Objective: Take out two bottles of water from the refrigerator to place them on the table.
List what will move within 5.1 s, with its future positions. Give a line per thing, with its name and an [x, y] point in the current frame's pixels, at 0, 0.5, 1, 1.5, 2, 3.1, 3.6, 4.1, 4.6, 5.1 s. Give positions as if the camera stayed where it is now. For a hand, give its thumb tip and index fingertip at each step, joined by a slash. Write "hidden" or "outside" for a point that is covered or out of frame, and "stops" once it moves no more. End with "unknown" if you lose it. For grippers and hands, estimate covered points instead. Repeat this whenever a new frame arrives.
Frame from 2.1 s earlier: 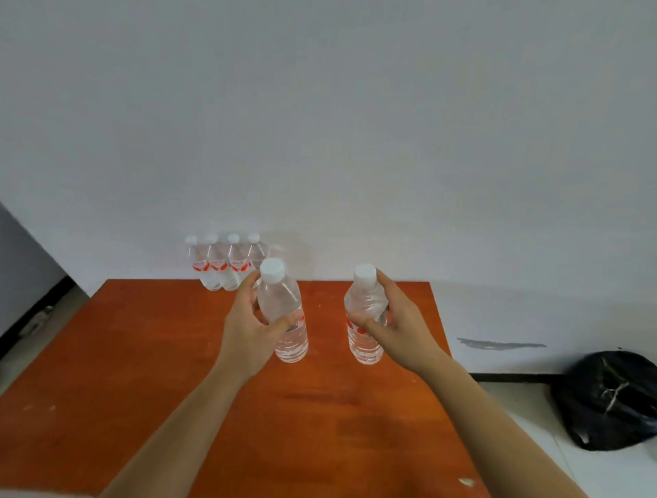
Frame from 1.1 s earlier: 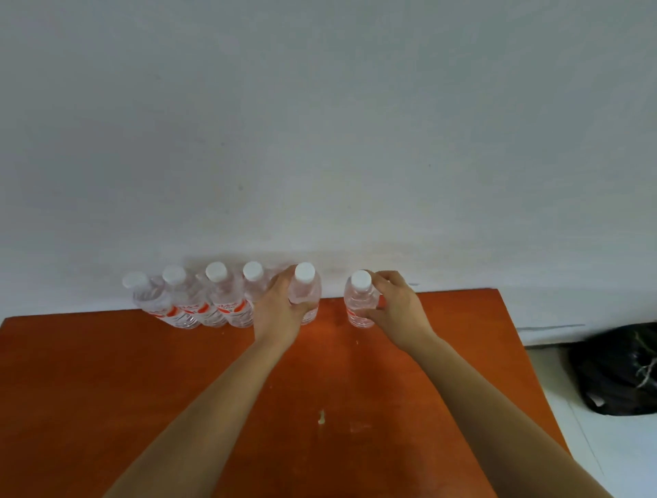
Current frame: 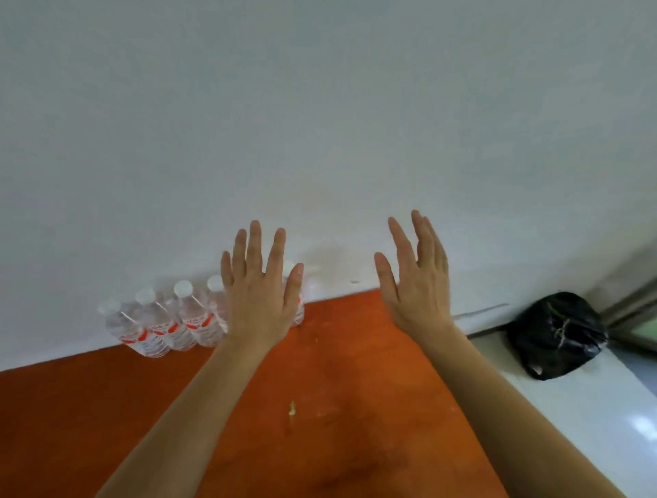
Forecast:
left hand: [295, 265]/[277, 231] outside unknown
right hand: [382, 255]/[395, 220] outside unknown

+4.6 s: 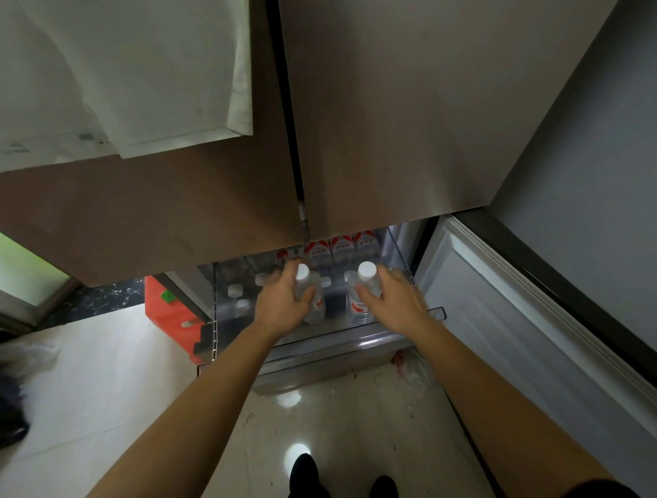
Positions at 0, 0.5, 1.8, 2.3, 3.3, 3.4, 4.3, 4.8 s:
clear water bottle with white cap: [310, 294] [309, 289] outside hidden hidden hidden hidden hidden
clear water bottle with white cap: [363, 292] [363, 288] outside hidden hidden hidden hidden hidden
left hand: [313, 289]/[303, 264] [325, 303]/[303, 272] outside unknown
right hand: [357, 288]/[368, 271] [347, 307]/[371, 266] outside unknown

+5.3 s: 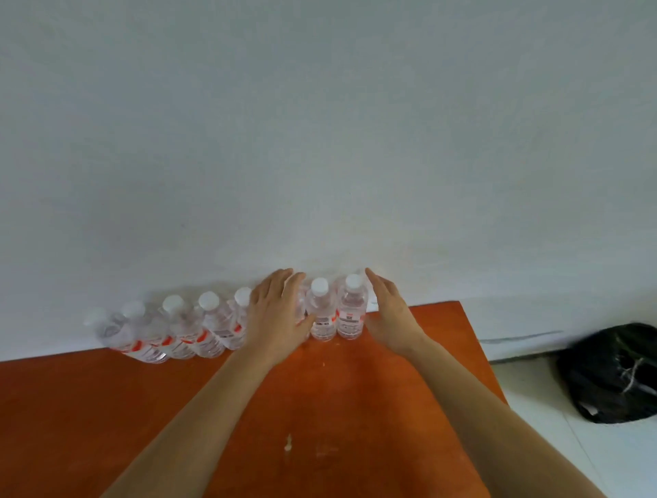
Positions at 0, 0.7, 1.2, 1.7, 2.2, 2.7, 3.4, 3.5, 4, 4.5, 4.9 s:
left hand: [314, 315]/[301, 277] [456, 462]/[442, 375] unknown
right hand: [366, 313]/[367, 269] outside/[645, 451] unknown

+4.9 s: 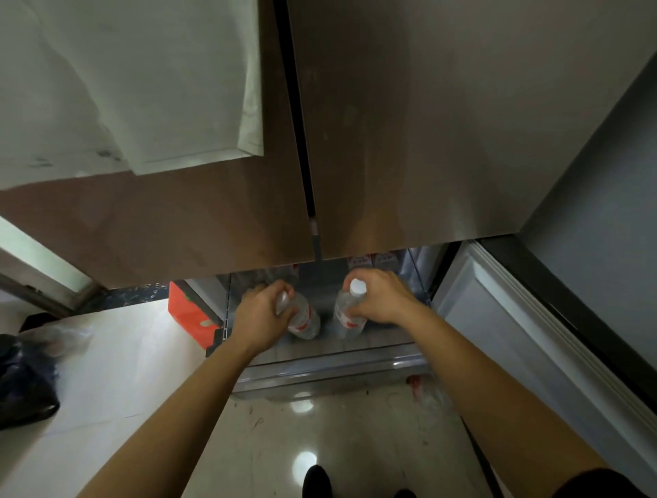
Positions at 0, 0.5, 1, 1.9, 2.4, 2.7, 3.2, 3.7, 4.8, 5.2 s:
clear water bottle with white cap: [299, 313] [304, 307] [289, 314] outside hidden hidden hidden hidden hidden hidden
clear water bottle with white cap: [350, 309] [347, 304] [353, 304] outside hidden hidden hidden hidden hidden hidden
left hand: [294, 309]/[290, 295] [322, 317]/[299, 285] [306, 320]/[279, 293] unknown
right hand: [347, 312]/[344, 290] [333, 318]/[338, 281] [340, 321]/[352, 276] outside unknown

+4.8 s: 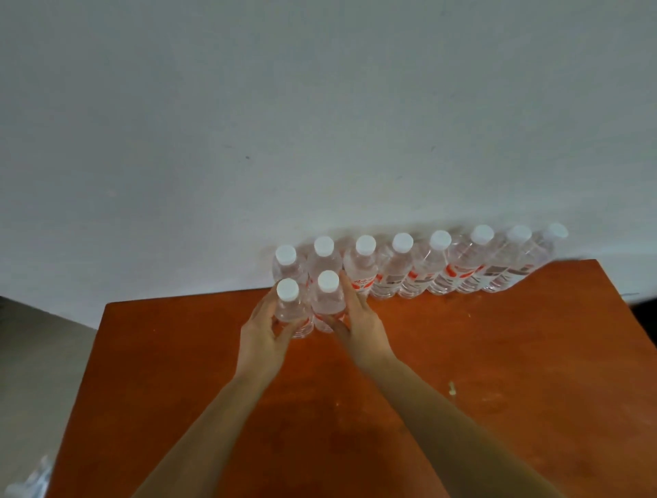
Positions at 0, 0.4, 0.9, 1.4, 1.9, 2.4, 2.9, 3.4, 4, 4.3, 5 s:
left hand: [304, 318]/[285, 283] [308, 300]/[276, 257] [620, 389]/[594, 302] unknown
right hand: [321, 315]/[339, 268] [371, 301]/[383, 252] outside unknown

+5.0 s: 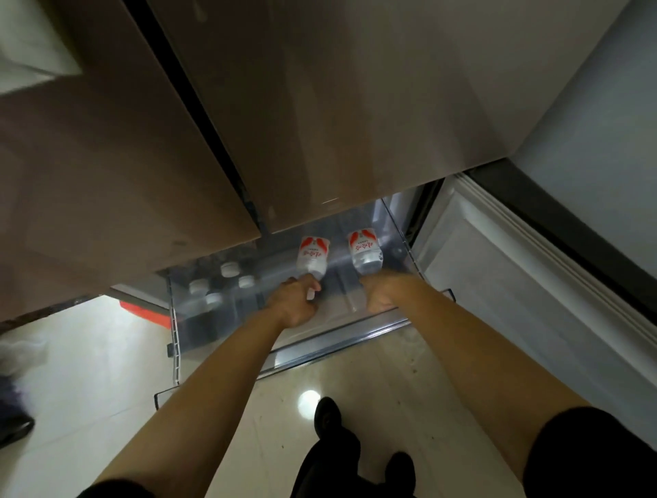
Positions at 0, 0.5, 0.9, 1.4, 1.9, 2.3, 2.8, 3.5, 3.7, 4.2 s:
clear water bottle with white cap: [312, 261] [292, 287] [299, 291] [293, 278] [249, 317] outside hidden hidden hidden hidden
clear water bottle with white cap: [365, 254] [367, 267] [375, 275] [369, 272] [351, 277] outside hidden hidden hidden hidden
left hand: [316, 304]/[317, 286] [286, 276]/[278, 265] [315, 288]/[296, 263] [315, 286]/[280, 257] [280, 320]/[231, 283] outside unknown
right hand: [374, 305]/[373, 295] [366, 266]/[363, 248] [363, 282]/[374, 243] [347, 289]/[372, 246] [334, 314]/[340, 253] outside unknown

